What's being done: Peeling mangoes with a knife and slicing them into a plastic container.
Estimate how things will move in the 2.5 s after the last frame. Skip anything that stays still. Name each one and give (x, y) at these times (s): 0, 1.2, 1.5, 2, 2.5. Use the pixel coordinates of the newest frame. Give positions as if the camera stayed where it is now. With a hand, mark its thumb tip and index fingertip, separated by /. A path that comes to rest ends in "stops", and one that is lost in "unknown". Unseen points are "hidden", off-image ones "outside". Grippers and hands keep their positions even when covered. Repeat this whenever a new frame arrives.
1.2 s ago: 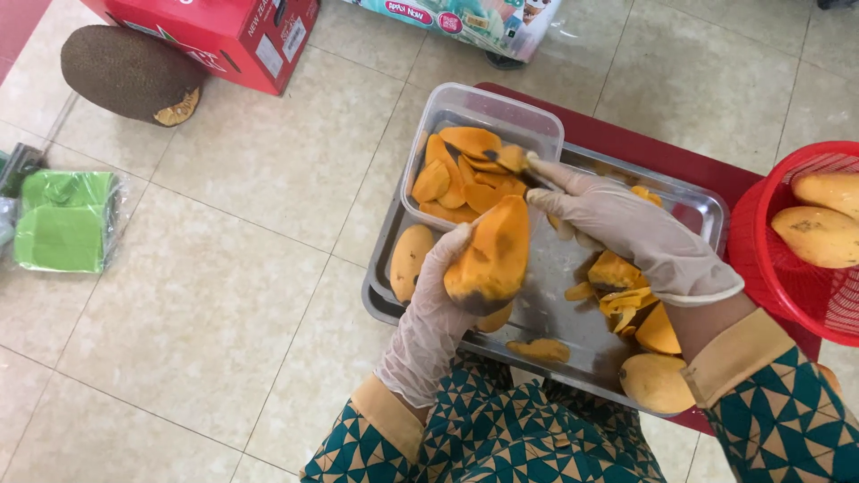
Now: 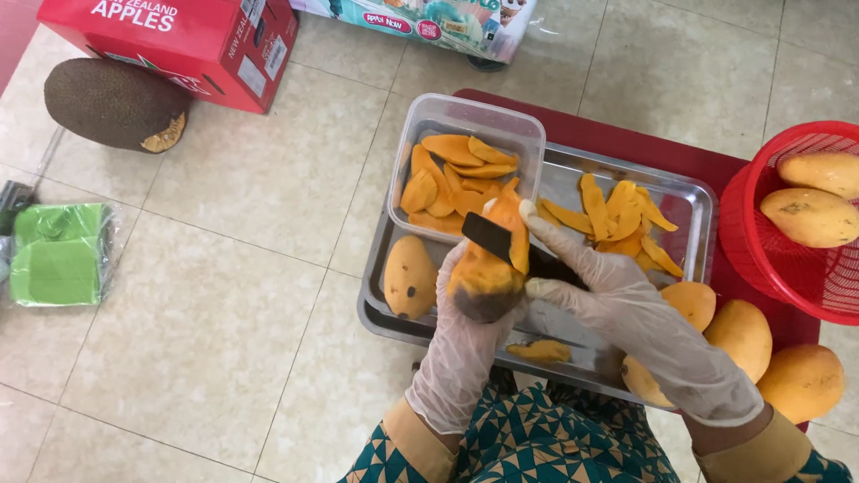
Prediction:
dark-bladed knife: (530, 258) (704, 209) (837, 325) outside outside
peeled mango with dark end: (489, 266) (543, 283) (638, 264) (678, 239) (668, 256)
left hand: (472, 245)/(492, 239) (543, 263)/(542, 223) (655, 257)/(644, 216) (678, 277)/(686, 234) (710, 319)/(685, 316)
right hand: (531, 287)/(525, 213) (690, 181)/(654, 139) (832, 300)/(800, 258) outside/(858, 350) outside

